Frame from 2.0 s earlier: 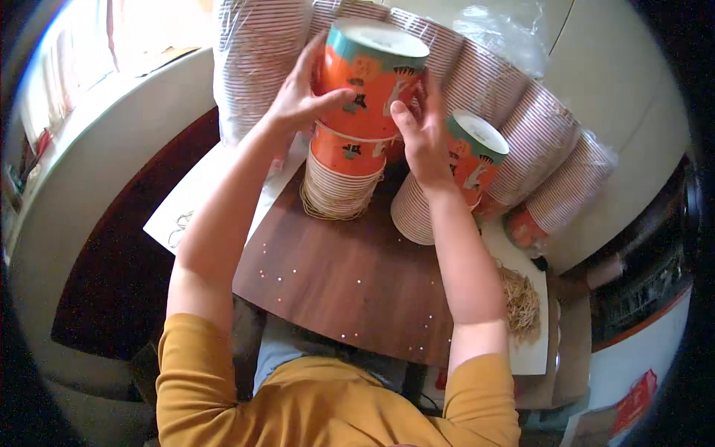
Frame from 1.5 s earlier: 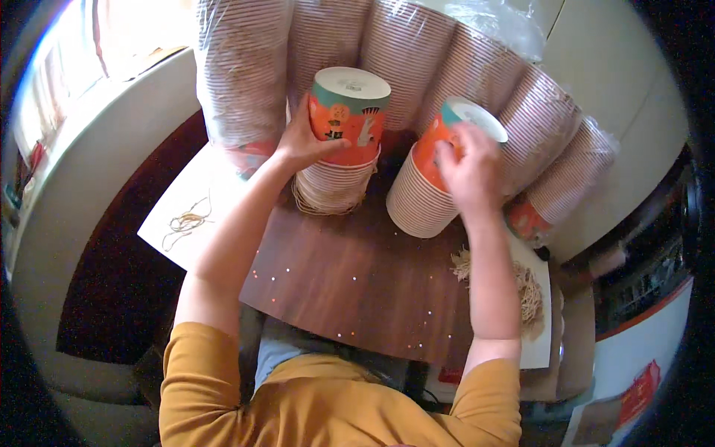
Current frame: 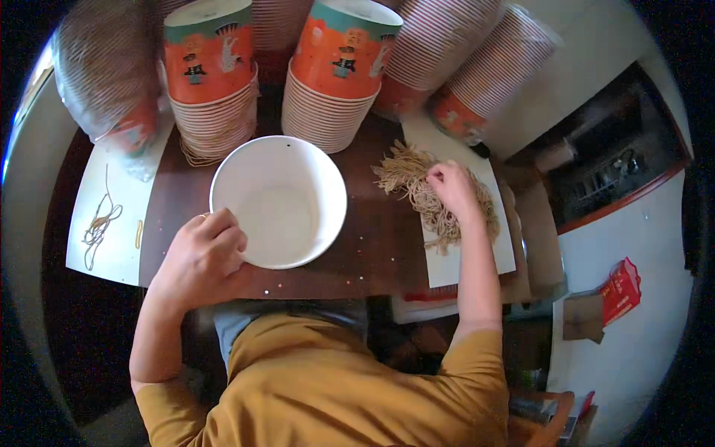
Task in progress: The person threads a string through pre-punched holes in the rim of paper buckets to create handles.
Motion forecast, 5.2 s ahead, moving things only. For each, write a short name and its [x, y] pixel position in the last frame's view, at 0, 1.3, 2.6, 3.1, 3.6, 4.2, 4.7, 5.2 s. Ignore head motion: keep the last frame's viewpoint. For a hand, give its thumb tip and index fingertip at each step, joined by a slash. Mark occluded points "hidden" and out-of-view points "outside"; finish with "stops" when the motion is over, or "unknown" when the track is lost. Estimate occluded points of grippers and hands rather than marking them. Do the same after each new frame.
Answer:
orange and teal paper bucket: [278, 202] [272, 205] [276, 203] [286, 202] [298, 203] [285, 194] [277, 200] [285, 200]
piece of tan string: hidden [300, 184] [284, 228] [282, 229] [276, 259] [266, 250] [272, 254] [277, 270]
left hand: [244, 266]/[236, 249] [278, 194]/[278, 186] [261, 277]/[253, 275] [265, 262]/[254, 253] [267, 260]/[258, 254] [258, 263]/[256, 257] [281, 274]/[263, 237] [267, 267]/[264, 261]
right hand: [429, 180]/[430, 176] [309, 190]/[305, 162] [279, 256]/[284, 251] [274, 252]/[275, 249] [281, 269]/[273, 249] [286, 248]/[277, 231] [274, 258]/[271, 251] [273, 290]/[278, 270]

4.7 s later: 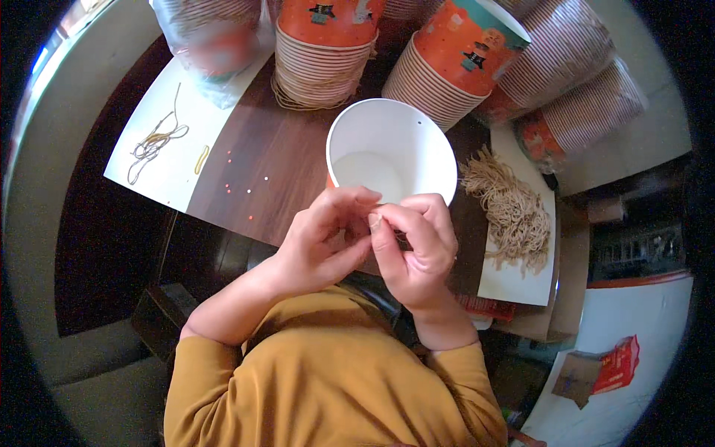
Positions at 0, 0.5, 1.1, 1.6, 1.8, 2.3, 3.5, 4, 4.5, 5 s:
orange and teal paper bucket: [391, 162] [397, 165] [381, 170] [383, 165] [383, 163] [361, 155] [297, 139] [323, 128] [316, 128] [300, 129]
piece of tan string: [374, 215] [371, 233] [390, 261] [388, 263] [370, 271] [344, 233] [294, 232] [326, 224] [316, 220] [311, 218]
left hand: [373, 239]/[371, 194] [354, 230]/[359, 221] [355, 259]/[369, 231] [353, 257]/[370, 233] [353, 250]/[368, 226] [338, 242]/[348, 230] [287, 217]/[287, 209] [319, 200]/[315, 195] [312, 203]/[306, 198] [303, 204]/[297, 199]
right hand: [376, 219]/[377, 210] [364, 252]/[379, 232] [344, 284]/[342, 282] [352, 309]/[361, 301] [375, 271]/[394, 260] [355, 235]/[357, 221] [310, 215]/[312, 206] [342, 198]/[331, 189] [327, 194]/[320, 190] [329, 196]/[313, 193]

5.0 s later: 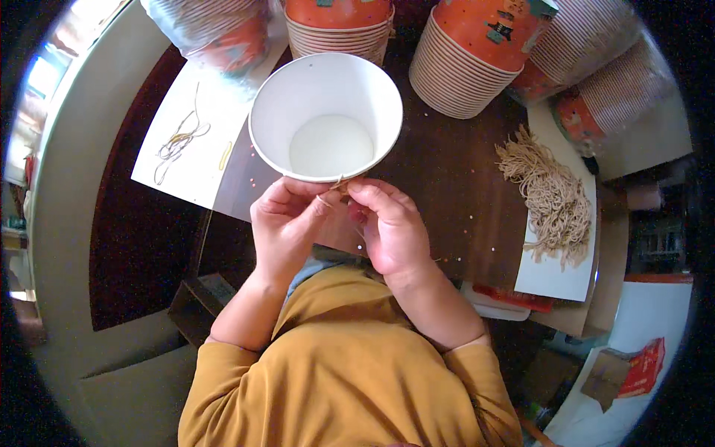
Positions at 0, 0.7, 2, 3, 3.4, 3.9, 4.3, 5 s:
piece of tan string: [341, 210] [339, 209] [353, 191] [347, 188] [348, 192] [345, 189] stops
left hand: [332, 196]/[326, 192] [336, 203]/[335, 191] [345, 199]/[349, 199] [341, 194]/[341, 192] [337, 197]/[343, 197] [338, 192]/[341, 202] [331, 195]/[337, 201] [326, 203]/[330, 208]
right hand: [360, 187]/[343, 184] [361, 189]/[347, 188] [376, 178]/[358, 177] [366, 183]/[350, 178] unknown

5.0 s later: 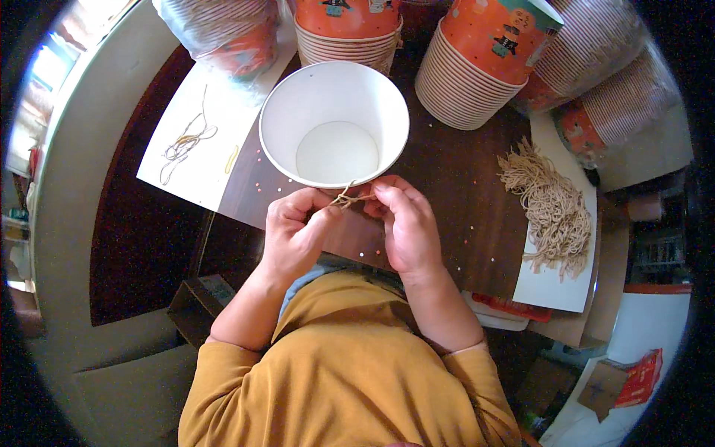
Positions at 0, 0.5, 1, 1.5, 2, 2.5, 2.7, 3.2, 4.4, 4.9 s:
orange and teal paper bucket: [334, 125] [338, 123] [336, 128] [335, 126] [333, 126] [326, 128] [327, 129] [391, 136] [429, 166] [429, 166]
piece of tan string: [346, 200] [349, 194] [345, 197] [347, 204] [350, 202] [339, 209] [344, 242] [399, 229] [391, 161] [394, 188]
left hand: [331, 210]/[335, 215] [337, 194]/[342, 198] [326, 201]/[339, 206] [330, 208]/[336, 213] [330, 208]/[334, 212] [321, 248]/[327, 244] [315, 287]/[326, 293] [336, 279]/[351, 271] [371, 149]/[381, 179] [386, 196]/[379, 193]
right hand: [382, 184]/[366, 184] [380, 183]/[365, 183] [380, 181]/[379, 183] [359, 213]/[360, 201] [371, 200]/[373, 192] [330, 237]/[337, 218] [354, 202]/[354, 192] [457, 200]/[449, 167] [412, 157]/[412, 165] [404, 204]/[391, 133]

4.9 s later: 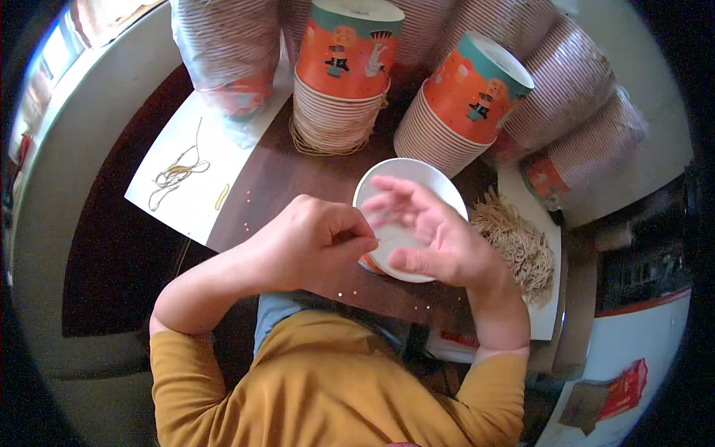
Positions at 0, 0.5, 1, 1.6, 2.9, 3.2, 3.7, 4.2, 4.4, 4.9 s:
orange and teal paper bucket: [409, 219] [409, 219] [401, 220] [403, 220] [409, 233] [395, 238] [406, 231] [393, 235] [396, 229] [379, 194]
piece of tan string: [377, 239] [381, 204] [363, 188] hidden [375, 260] [352, 236] [352, 240] [350, 265] [349, 266] [338, 230]
left hand: [370, 245]/[363, 242] [339, 189]/[340, 178] [341, 192]/[346, 180] [342, 193]/[348, 182] [366, 255]/[373, 251] [348, 263]/[352, 258] [350, 264]/[351, 263] [338, 280]/[341, 274] [346, 275]/[345, 267] [327, 248]/[327, 249]
right hand: [386, 252]/[377, 193] [379, 202]/[380, 206] [371, 188]/[374, 193] unknown

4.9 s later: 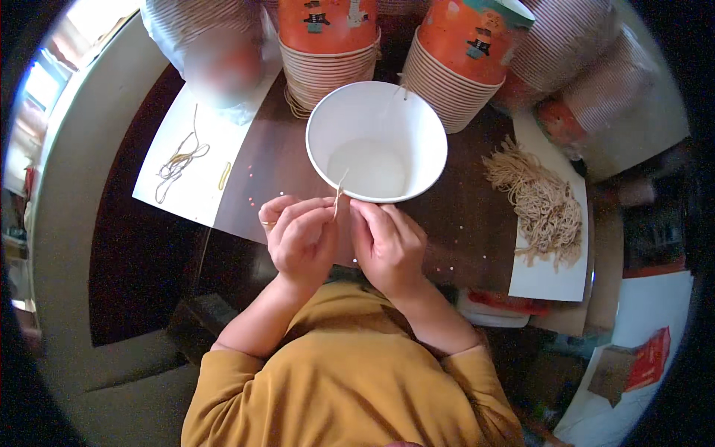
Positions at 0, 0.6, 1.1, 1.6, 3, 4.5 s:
orange and teal paper bucket: [377, 142] [300, 123] [330, 122] [331, 127] [307, 126] [311, 91]
piece of tan string: [340, 188] [300, 172] [304, 169] [312, 171] [299, 174] [411, 143]
left hand: [331, 209]/[329, 210] [310, 197]/[304, 192] [307, 200]/[301, 193] [309, 202]/[309, 194] [315, 206]/[313, 202] [211, 127]/[234, 90]
right hand: [357, 217]/[358, 201] [325, 201]/[311, 191] [331, 193]/[319, 185] [337, 190]/[325, 185] [345, 179]/[347, 174] [397, 95]/[386, 56]

